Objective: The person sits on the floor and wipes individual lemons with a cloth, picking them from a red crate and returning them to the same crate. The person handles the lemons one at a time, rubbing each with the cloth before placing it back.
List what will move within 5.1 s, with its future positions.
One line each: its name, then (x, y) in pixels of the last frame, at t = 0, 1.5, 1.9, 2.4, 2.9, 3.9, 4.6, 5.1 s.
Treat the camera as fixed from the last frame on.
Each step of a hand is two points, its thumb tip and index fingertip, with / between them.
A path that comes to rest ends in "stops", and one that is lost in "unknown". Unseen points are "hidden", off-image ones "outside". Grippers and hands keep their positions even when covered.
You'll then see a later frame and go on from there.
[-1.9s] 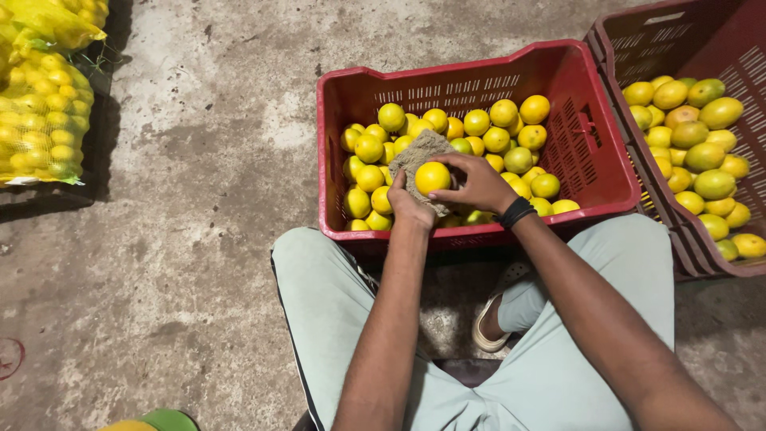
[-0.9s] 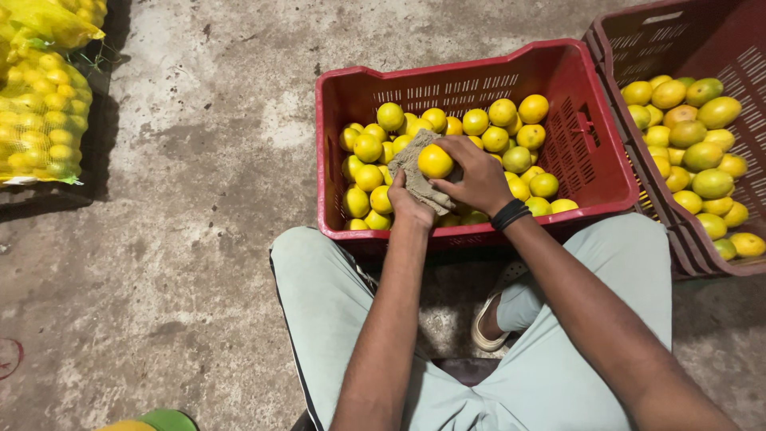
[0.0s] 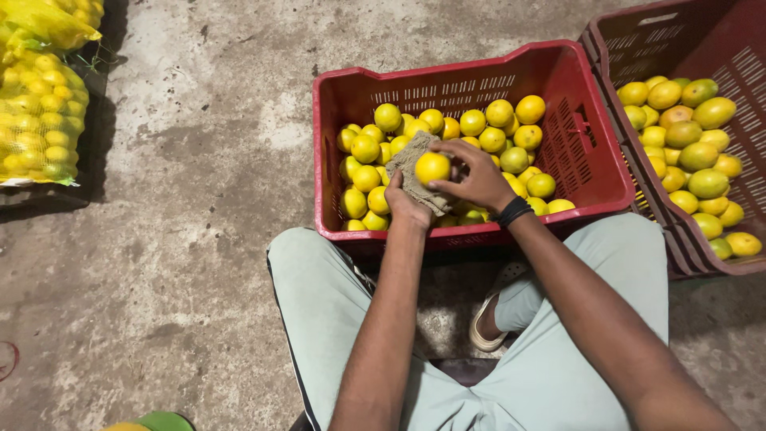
grey-beige cloth: (416, 170) (418, 168) (419, 170) (432, 172) (431, 171) (427, 171) stops
yellow lemon: (432, 169) (433, 171) (436, 170) (698, 83) (655, 140) stops
right hand: (432, 188)/(432, 149) (427, 188)/(429, 154) (433, 189)/(435, 151) (623, 93)/(583, 75) (466, 226)/(478, 211) (445, 186)/(443, 154) (440, 189)/(433, 157) (438, 189)/(434, 156)

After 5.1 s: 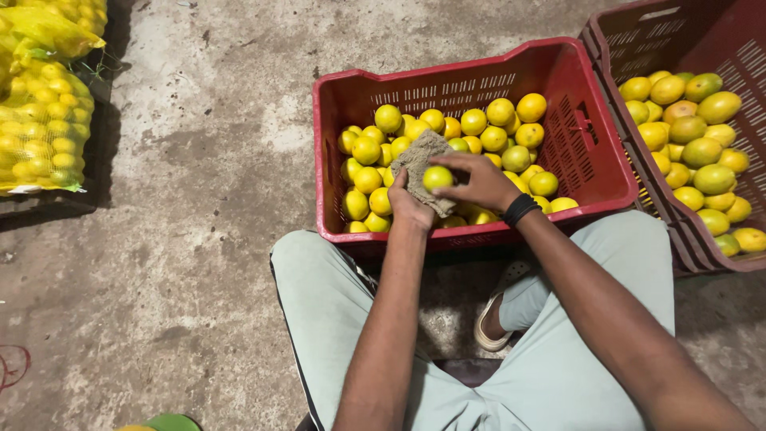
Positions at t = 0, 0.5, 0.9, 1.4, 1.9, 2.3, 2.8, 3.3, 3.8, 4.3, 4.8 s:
green-yellow lemon: (438, 180) (433, 180) (432, 186) (435, 180) (428, 186) (433, 172) (430, 182) (434, 178) (437, 168) (444, 162) (434, 179)

